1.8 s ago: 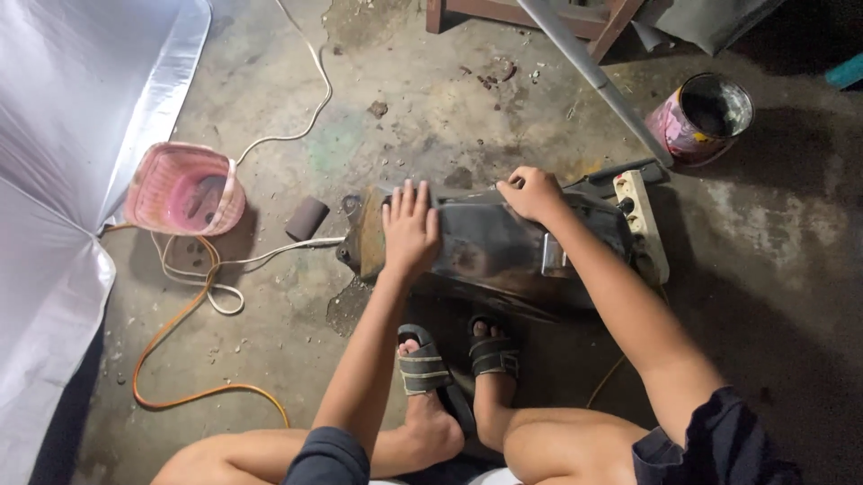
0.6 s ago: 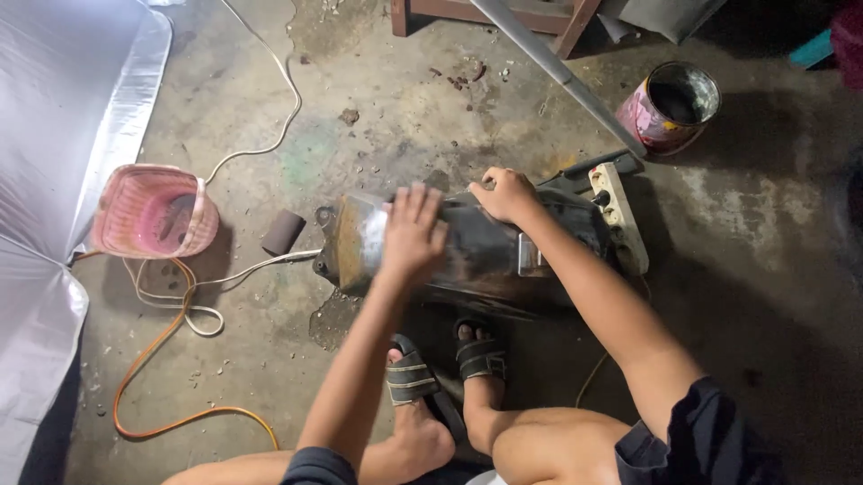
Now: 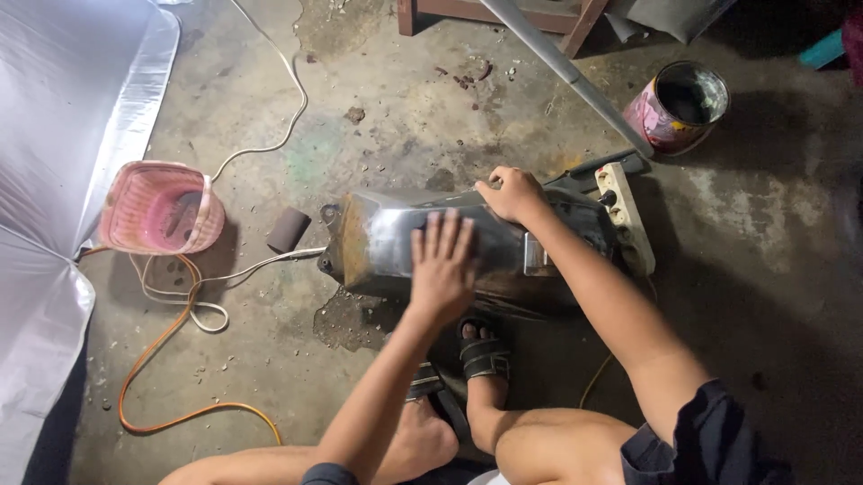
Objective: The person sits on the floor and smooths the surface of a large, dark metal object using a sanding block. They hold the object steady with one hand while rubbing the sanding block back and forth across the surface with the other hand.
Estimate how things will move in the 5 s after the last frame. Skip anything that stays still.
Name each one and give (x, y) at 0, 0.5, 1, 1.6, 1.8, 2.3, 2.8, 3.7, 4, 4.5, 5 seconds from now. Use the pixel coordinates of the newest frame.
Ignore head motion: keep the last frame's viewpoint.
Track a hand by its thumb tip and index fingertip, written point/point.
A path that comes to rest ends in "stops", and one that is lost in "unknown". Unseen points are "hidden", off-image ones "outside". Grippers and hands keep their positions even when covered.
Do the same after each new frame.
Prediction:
dark sanding pad: (441, 238) (436, 240) (455, 261) (415, 230) (442, 240) (418, 235) (392, 227) (395, 208) (408, 225) (372, 213) (394, 228)
left hand: (474, 264)/(471, 220) (468, 266)/(469, 223) (488, 287)/(490, 245) (448, 240)/(439, 201) (473, 271)/(475, 225) (455, 250)/(443, 208) (429, 234)/(409, 198) (422, 222)/(419, 187) (438, 243)/(442, 208) (392, 217)/(384, 188) (430, 244)/(418, 208)

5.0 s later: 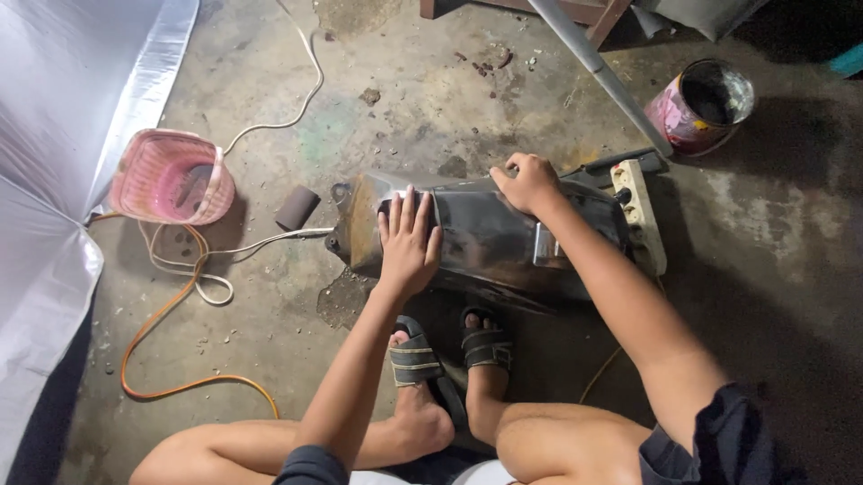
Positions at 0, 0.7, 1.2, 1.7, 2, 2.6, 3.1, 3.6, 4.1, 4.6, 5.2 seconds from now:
dark sanding pad: (405, 213) (385, 222) (379, 221) (374, 214) (373, 208) (393, 194) (396, 194) (399, 196) (395, 190) (419, 203) (439, 215)
left hand: (439, 230)/(430, 194) (413, 231)/(396, 198) (402, 223)/(381, 194) (393, 216)/(373, 191) (398, 210)/(380, 184) (422, 195)/(410, 169) (418, 202)/(420, 174) (424, 207)/(428, 178) (419, 197)/(417, 168) (453, 219)/(451, 182) (474, 239)/(473, 197)

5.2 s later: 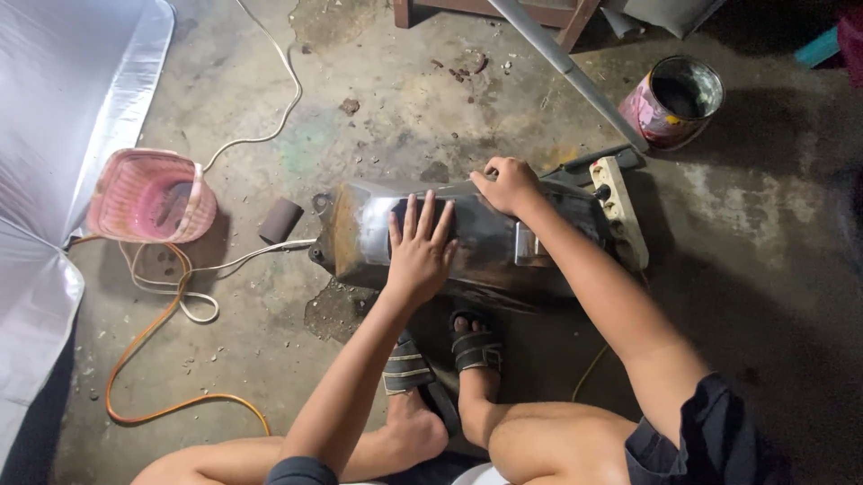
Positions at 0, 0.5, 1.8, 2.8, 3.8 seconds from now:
dark sanding pad: (419, 221) (402, 217) (438, 260) (426, 215) (438, 220)
left hand: (455, 244)/(452, 203) (438, 235)/(431, 194) (476, 287)/(476, 246) (462, 232)/(454, 191) (478, 241)/(470, 199)

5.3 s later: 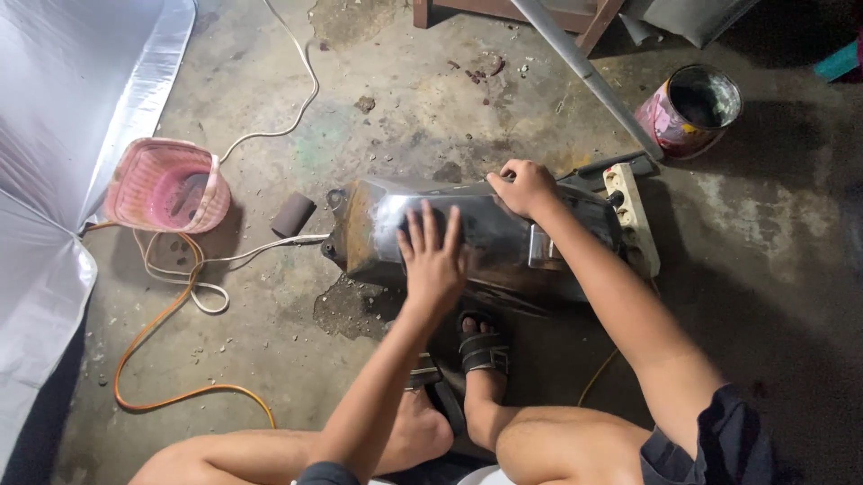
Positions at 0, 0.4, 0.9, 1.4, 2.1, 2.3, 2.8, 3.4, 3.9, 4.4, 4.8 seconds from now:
dark sanding pad: (429, 233) (415, 221) (427, 240) (447, 239) (402, 224) (404, 224) (397, 216) (423, 216) (441, 224) (435, 235) (436, 236)
left hand: (468, 251)/(457, 206) (453, 234)/(443, 195) (467, 260)/(461, 219) (485, 264)/(484, 224) (439, 240)/(434, 202) (441, 243)/(435, 203) (433, 231)/(427, 196) (459, 234)/(456, 195) (476, 248)/(478, 206) (474, 260)/(472, 217) (473, 259)/(475, 224)

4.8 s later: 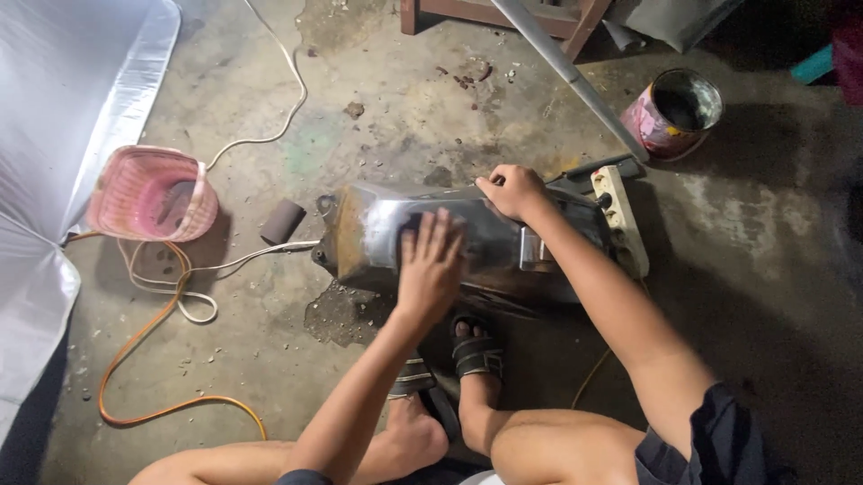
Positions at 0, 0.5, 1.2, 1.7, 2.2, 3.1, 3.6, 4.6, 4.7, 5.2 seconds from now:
dark sanding pad: (426, 240) (439, 265) (429, 242) (424, 249) (430, 270) (431, 270) (444, 267) (460, 274) (457, 271) (445, 241)
left hand: (463, 262)/(465, 228) (483, 293)/(474, 246) (490, 271)/(459, 216) (487, 280)/(455, 222) (491, 305)/(462, 246) (492, 301)/(462, 245) (508, 300)/(474, 243) (523, 311)/(493, 253) (513, 306)/(491, 252) (512, 278)/(475, 217)

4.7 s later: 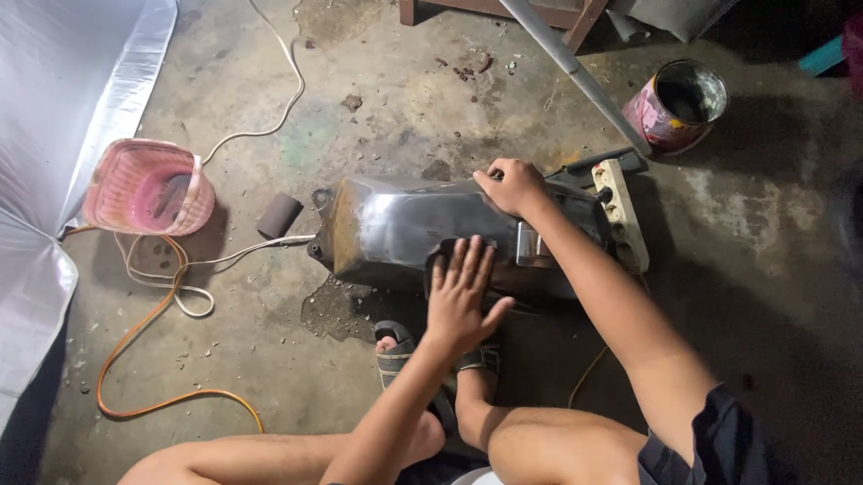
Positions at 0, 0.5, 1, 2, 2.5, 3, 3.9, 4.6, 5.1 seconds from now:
dark sanding pad: (456, 268) (443, 238) (437, 240) (418, 228) (412, 224) (393, 223) (380, 235) (386, 224) (478, 233)
left hand: (513, 304)/(491, 249) (512, 275)/(473, 213) (497, 279)/(470, 216) (488, 256)/(443, 197) (481, 252)/(437, 191) (459, 241)/(416, 191) (447, 255)/(397, 206) (444, 245)/(410, 195) (542, 282)/(516, 217)

